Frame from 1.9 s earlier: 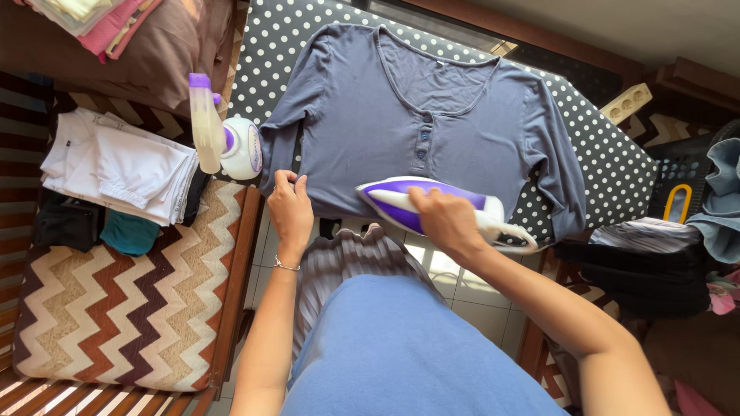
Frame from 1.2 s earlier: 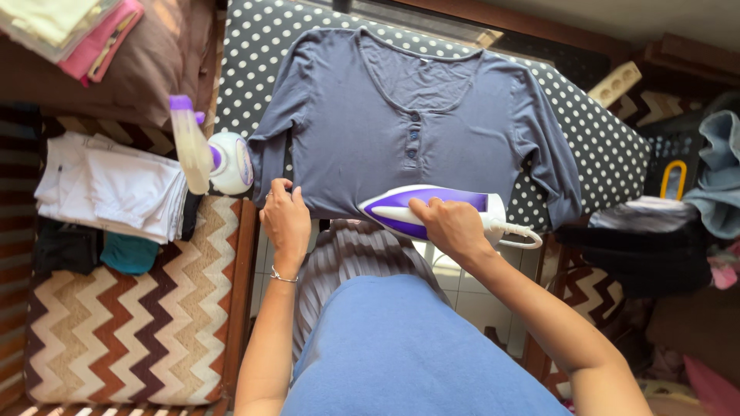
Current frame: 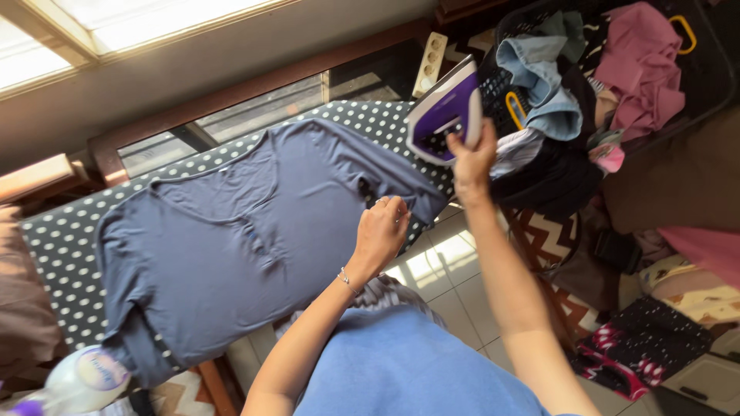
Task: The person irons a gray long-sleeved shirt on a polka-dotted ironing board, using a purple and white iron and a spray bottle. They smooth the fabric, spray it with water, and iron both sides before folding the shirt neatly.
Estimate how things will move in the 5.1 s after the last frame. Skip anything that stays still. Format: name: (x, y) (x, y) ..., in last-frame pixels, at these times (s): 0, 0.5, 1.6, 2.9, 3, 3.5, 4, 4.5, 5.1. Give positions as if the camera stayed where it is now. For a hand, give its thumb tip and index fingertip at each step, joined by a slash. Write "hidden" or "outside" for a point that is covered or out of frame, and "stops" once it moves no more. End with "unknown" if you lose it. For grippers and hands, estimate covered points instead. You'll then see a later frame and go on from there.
purple and white iron: (446, 116) (436, 135) stops
gray long-sleeved shirt: (257, 237) (257, 237) (249, 221) (236, 206) stops
left hand: (409, 214)/(404, 212) (370, 221)/(363, 221) (161, 223)/(122, 201) (126, 276)/(138, 280) (131, 276)/(138, 281) (145, 293)/(120, 279) (120, 312)/(120, 296) (267, 299)/(257, 293) (261, 298)/(258, 286)
right hand: (447, 135)/(463, 120) (440, 170)/(473, 154) (274, 183)/(274, 150) (241, 295)/(235, 290) (243, 297)/(239, 293) (248, 258)/(251, 259) (252, 303)/(242, 304) (317, 235)/(307, 224) (341, 217)/(332, 217)

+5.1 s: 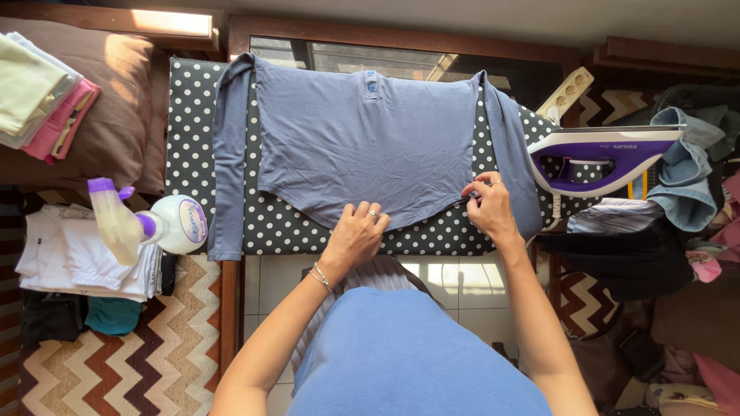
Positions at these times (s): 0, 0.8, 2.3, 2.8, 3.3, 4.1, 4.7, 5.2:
purple and white iron: (598, 159) (598, 159) (449, 186) (463, 177) (463, 178) (410, 136) (423, 183) (422, 196)
left hand: (375, 235)/(379, 222) (468, 189)/(470, 157) (404, 202)/(389, 169) unknown
right hand: (474, 195)/(465, 192) (564, 194)/(597, 199) (467, 168)/(470, 160) (487, 154)/(491, 152) (466, 170)/(465, 159) (414, 126)/(405, 114) (431, 181)/(414, 171) (429, 190)/(423, 180)

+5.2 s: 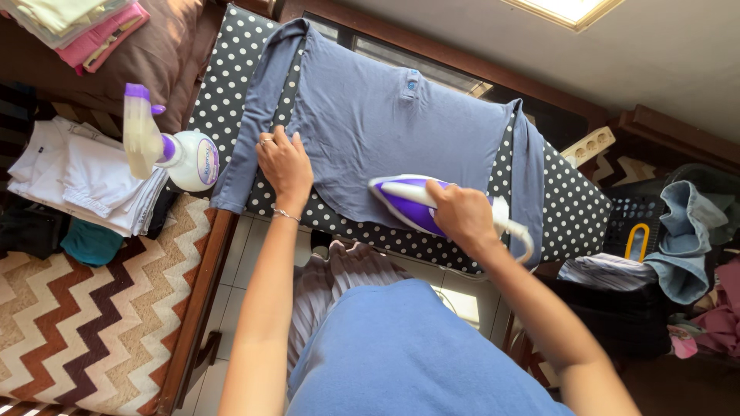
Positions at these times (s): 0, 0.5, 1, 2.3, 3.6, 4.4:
purple and white iron: (432, 207) (393, 164) (340, 109) (330, 169) (317, 178) (406, 143)
left hand: (298, 137)/(278, 127) (289, 141)/(281, 146) (293, 148)/(288, 151) (277, 152)/(276, 155) (260, 176)/(259, 178) (322, 172)/(306, 139)
right hand: (441, 202)/(438, 192) (403, 145)/(403, 142) (348, 80)/(347, 79) (337, 154)/(338, 150) (321, 160)/(320, 158) (408, 130)/(412, 117)

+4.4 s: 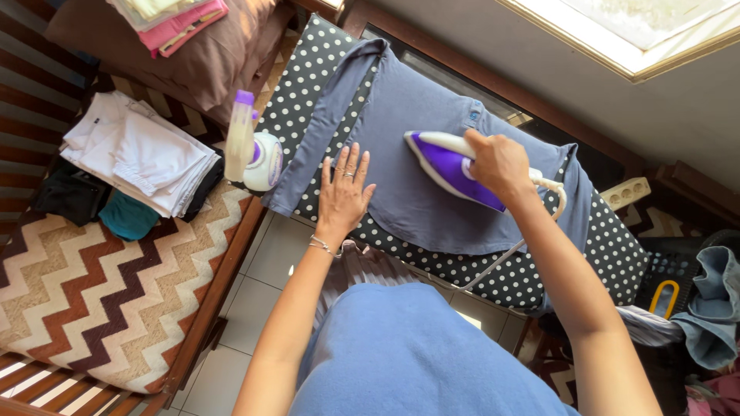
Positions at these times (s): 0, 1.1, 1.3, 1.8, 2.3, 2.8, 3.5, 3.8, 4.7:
purple and white iron: (465, 169) (439, 223) (448, 230) (445, 233) (408, 191) (453, 185) (497, 163) (517, 164) (506, 228)
left hand: (375, 184)/(365, 150) (344, 162)/(342, 131) (335, 159)/(326, 126) (335, 160)/(325, 130) (334, 161)/(324, 131) (393, 165)/(381, 135) (431, 198)/(421, 162) (430, 198)/(422, 162) (421, 187)/(411, 154)
right hand: (469, 156)/(477, 144) (444, 225)/(440, 223) (452, 228)/(448, 225) (451, 230)/(450, 226) (420, 176)/(419, 174) (465, 171)/(463, 169) (505, 152)/(505, 149) (526, 149)/(522, 145) (507, 232)/(493, 229)

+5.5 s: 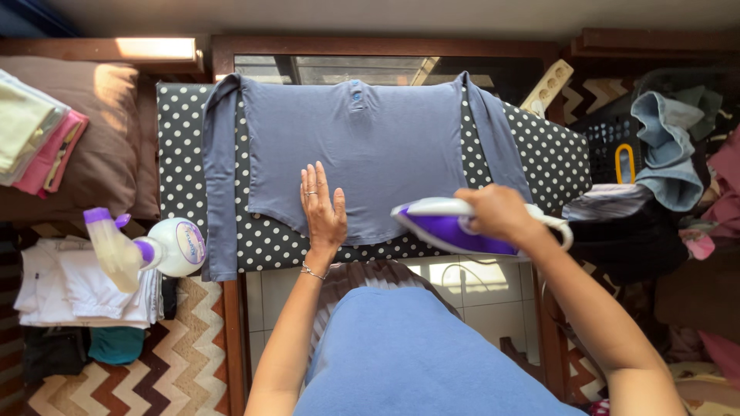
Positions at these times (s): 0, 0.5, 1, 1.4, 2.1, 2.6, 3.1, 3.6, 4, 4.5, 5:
purple and white iron: (465, 225) (612, 122) (605, 152) (591, 161) stops
gray long-sleeved shirt: (356, 159) (356, 159) (352, 160) (361, 161) (311, 171) (281, 186) (277, 207) (327, 187) (464, 171) (403, 194) (344, 196)
left hand: (340, 189)/(316, 163) (461, 207)/(463, 178) (460, 181)/(467, 172) (429, 210)/(434, 198) (377, 219)/(366, 230) (327, 247)/(324, 223) (311, 357)/(323, 331) (282, 238)/(275, 228) (431, 226)/(439, 203) (313, 272)/(315, 271) (249, 292)/(240, 282)
right hand: (465, 220)/(462, 204) (589, 149)/(611, 141) (564, 171)/(595, 169) (488, 186)/(524, 168) (377, 234)/(380, 227) (380, 162)/(374, 162) (293, 168)/(300, 174) (373, 108)/(356, 117) (588, 72)/(573, 63) (402, 31)/(411, 34) (257, 120)/(254, 116)

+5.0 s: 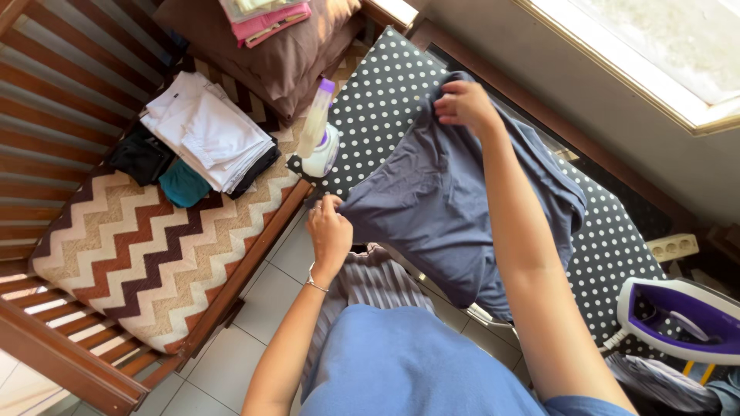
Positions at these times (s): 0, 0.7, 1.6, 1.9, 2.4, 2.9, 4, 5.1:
gray long-sleeved shirt: (451, 202) (479, 193) (468, 202) (470, 196) (467, 197) (474, 203) (480, 203) (468, 202)
left hand: (338, 214)/(338, 202) (478, 197)/(490, 166) (435, 97)/(426, 85) (425, 83)/(416, 76) (429, 222)/(444, 214) (415, 198)/(386, 172) (417, 192)/(399, 186) (433, 142)/(438, 111)
right hand: (444, 96)/(442, 91) (571, 238)/(595, 239) (561, 210)/(576, 212) (583, 216)/(600, 218) (540, 299)/(551, 303) (513, 254)/(510, 244) (419, 220)/(422, 194) (543, 204)/(561, 188)

